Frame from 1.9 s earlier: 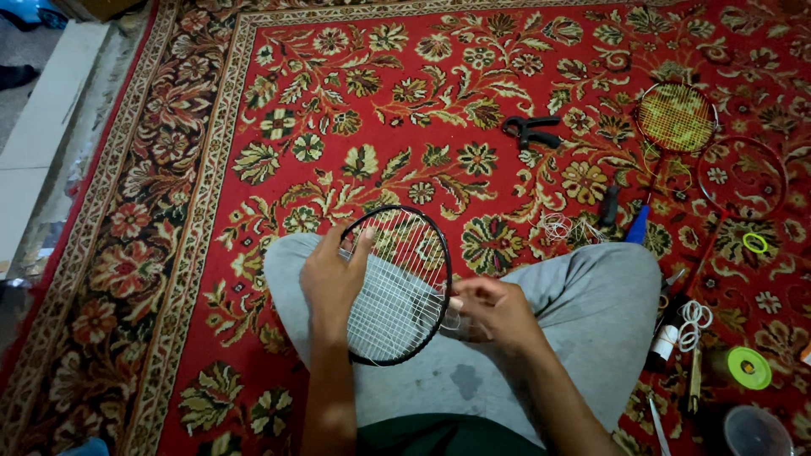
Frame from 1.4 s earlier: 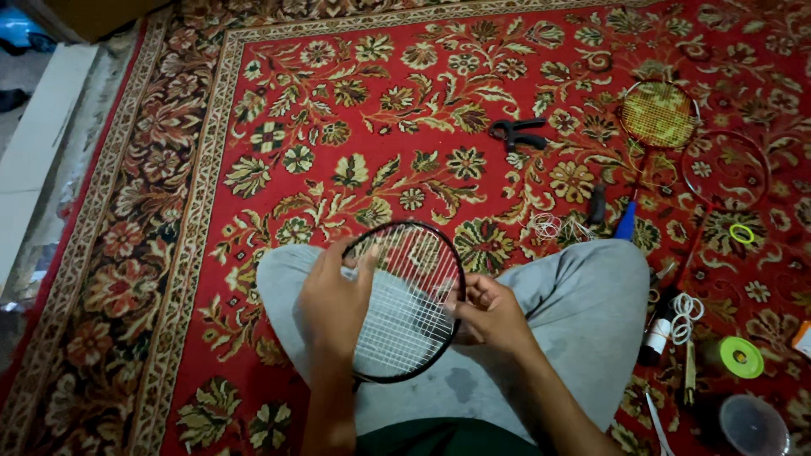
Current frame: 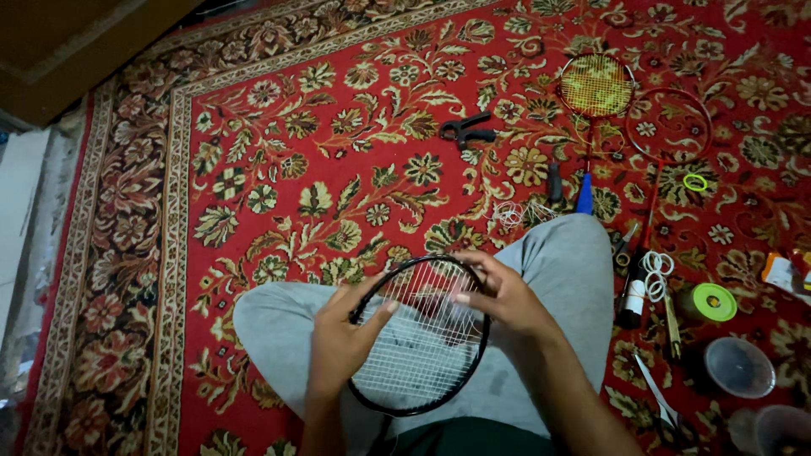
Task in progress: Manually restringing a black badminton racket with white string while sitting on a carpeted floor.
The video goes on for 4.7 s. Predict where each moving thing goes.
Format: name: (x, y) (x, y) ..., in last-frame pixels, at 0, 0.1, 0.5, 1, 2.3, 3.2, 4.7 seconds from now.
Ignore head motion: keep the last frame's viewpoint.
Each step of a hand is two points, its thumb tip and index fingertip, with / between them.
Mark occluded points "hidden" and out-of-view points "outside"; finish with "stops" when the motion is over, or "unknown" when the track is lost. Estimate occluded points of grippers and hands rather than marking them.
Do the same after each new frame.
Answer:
black badminton racket: (418, 336) (419, 337) (423, 335) (428, 337) (434, 343) (428, 354) (376, 369)
white racket string: (454, 317) (452, 314) (450, 303) (438, 300) (418, 305) (404, 320) hidden
left hand: (393, 307)/(381, 275) (399, 307)/(386, 276) (402, 308)/(387, 279) (409, 312)/(397, 287) (416, 316)/(405, 287) (382, 327)/(379, 302) (366, 277)/(393, 255)
right hand: (456, 296)/(453, 258) (456, 289)/(454, 253) (455, 285)/(449, 248) (445, 274)/(438, 249) (421, 292)/(421, 278) (403, 322)/(394, 313) (386, 406)/(375, 404)

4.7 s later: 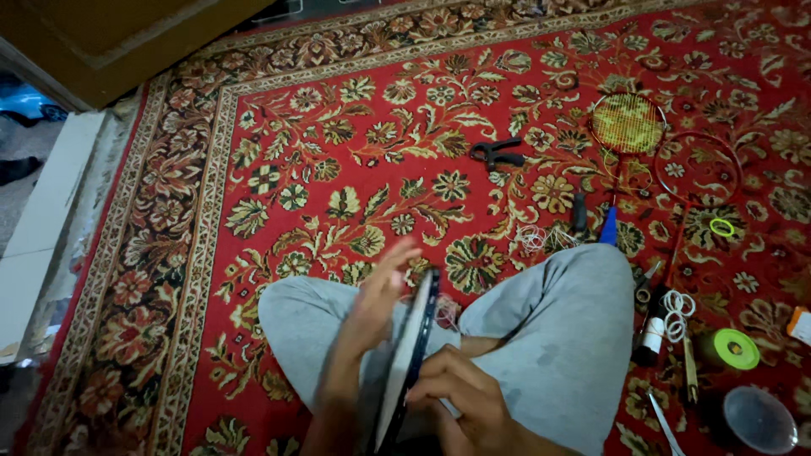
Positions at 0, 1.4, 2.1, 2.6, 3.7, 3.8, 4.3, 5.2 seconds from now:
black badminton racket: (411, 358) (398, 332) (411, 342) (412, 343) (419, 347) (419, 346) (422, 341) (432, 349)
white racket string: hidden (490, 355) (500, 368) (500, 375) (511, 373) (511, 372) (477, 344) (477, 342)
left hand: (400, 275)/(426, 258) (369, 256)/(354, 259) (385, 266)/(365, 264) (386, 266)/(366, 267) (398, 270)/(376, 267) (398, 270)/(377, 267) (408, 273)/(380, 266) (407, 294)/(405, 269)
right hand: (418, 395)/(406, 392) (472, 337)/(468, 343) (481, 355)/(481, 329) (486, 361)/(486, 332) (490, 360)/(489, 323) (490, 358)/(489, 318) (476, 339)/(485, 312) (482, 333)/(480, 305)

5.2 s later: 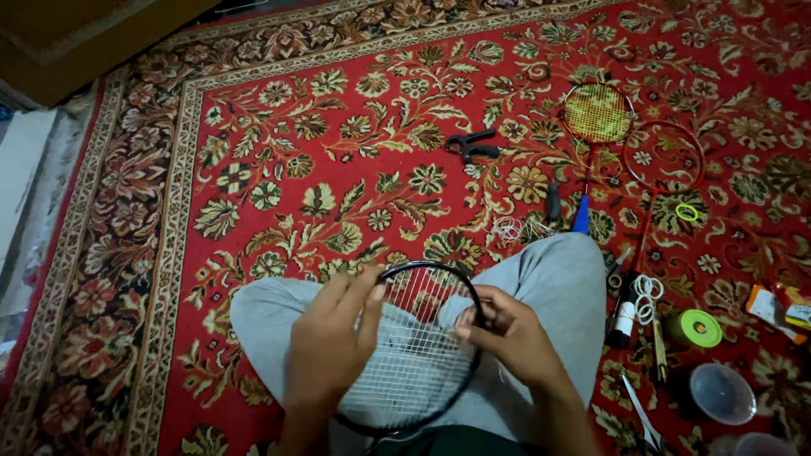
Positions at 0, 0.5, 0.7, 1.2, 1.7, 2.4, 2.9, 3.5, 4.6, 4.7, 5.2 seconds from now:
black badminton racket: (408, 347) (422, 347) (429, 347) (423, 352) (428, 355) (438, 361) (440, 366) (442, 365) (433, 369) stops
white racket string: (454, 337) (464, 330) (463, 324) (455, 316) (455, 315) (455, 319) (443, 318) (423, 323) (408, 337) stops
left hand: (380, 293)/(378, 267) (401, 294)/(409, 260) (415, 300)/(422, 267) (409, 301)/(416, 273) (412, 307)/(418, 279) (406, 311)/(421, 294) (409, 317)/(426, 294) (418, 328)/(421, 300) (390, 328)/(404, 316) (390, 328)/(405, 315) (388, 331)/(405, 337)
right hand: (459, 328)/(456, 299) (467, 316)/(462, 277) (465, 300)/(463, 265) (460, 295)/(454, 255) (458, 296)/(452, 261) (459, 301)/(449, 268) (447, 301)/(437, 274) (431, 314)/(417, 291) (414, 345)/(408, 328) (411, 346)/(409, 331) (412, 348)/(415, 347)

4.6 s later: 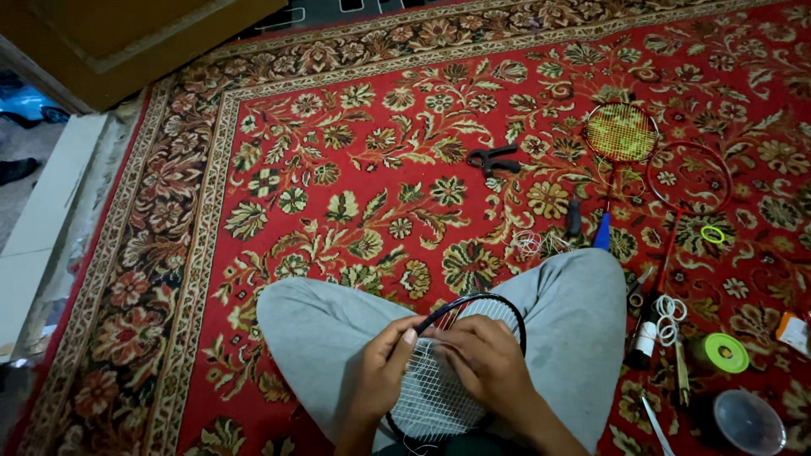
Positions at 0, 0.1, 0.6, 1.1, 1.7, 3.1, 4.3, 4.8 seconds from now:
black badminton racket: (454, 374) (453, 374) (453, 374) (454, 376) (453, 376) (447, 382) (450, 377) (399, 359)
white racket string: (431, 341) (430, 339) (431, 344) (431, 345) (423, 338) (418, 340) (393, 345) (360, 328)
left hand: (412, 332)/(426, 321) (413, 332)/(427, 321) (411, 334)/(427, 342) (410, 337)/(427, 340) (415, 326)/(417, 337) (417, 347)/(419, 343) (382, 347)/(385, 338) (389, 273)/(407, 253)
right hand: (436, 349)/(431, 331) (433, 349)/(432, 334) (434, 351)/(438, 351) (435, 353)/(437, 351) (435, 349)/(438, 318) (427, 336)/(418, 335) (405, 358)/(406, 340) (375, 362)/(379, 374)

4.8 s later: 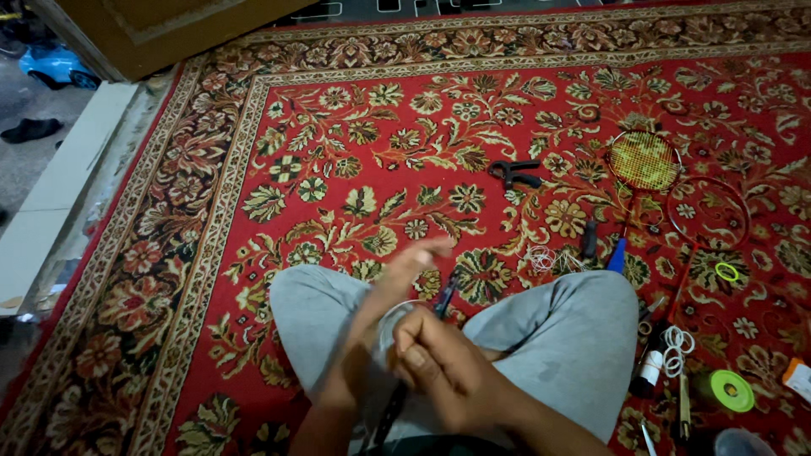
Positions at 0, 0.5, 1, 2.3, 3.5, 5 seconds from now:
black badminton racket: (416, 355) (377, 333) (356, 341) (377, 343) (301, 351) (380, 350)
white racket string: (393, 317) (485, 323) (508, 305) (465, 339) (433, 308) (461, 328)
left hand: (416, 269)/(433, 251) (363, 264)/(356, 278) (330, 265)/(316, 279) (351, 271)/(332, 289) (251, 278)/(244, 288) (349, 275)/(335, 286)
right hand: (407, 351)/(405, 364) (535, 315)/(530, 310) (596, 271)/(598, 285) (460, 339)/(452, 331) (581, 242)/(579, 243) (478, 334)/(466, 327)

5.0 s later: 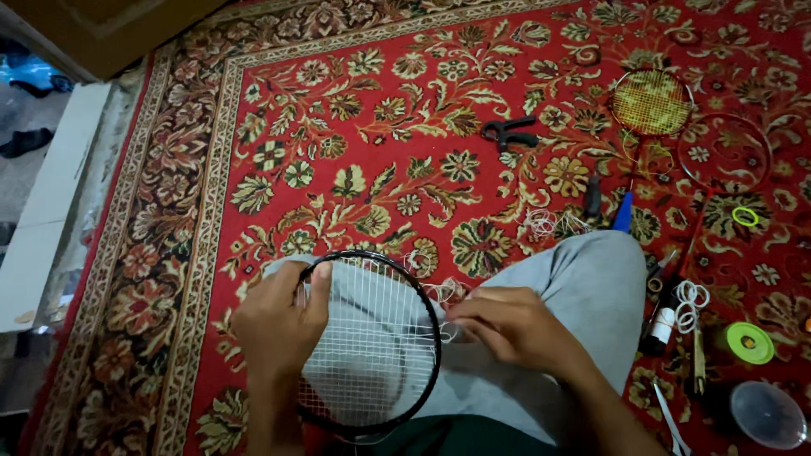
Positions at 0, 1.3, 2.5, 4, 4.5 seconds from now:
black badminton racket: (365, 342) (383, 327) (362, 305) stops
white racket string: (444, 314) (479, 316) (489, 276) (449, 300) (441, 280)
left hand: (322, 270)/(312, 281) (353, 263)/(341, 281) (425, 314)/(423, 283) (450, 320)/(461, 312) (436, 314)/(441, 296)
right hand: (463, 319)/(449, 312) (494, 314)/(524, 336) (570, 233)/(561, 232) (658, 238)/(660, 238) (645, 245)/(641, 239)

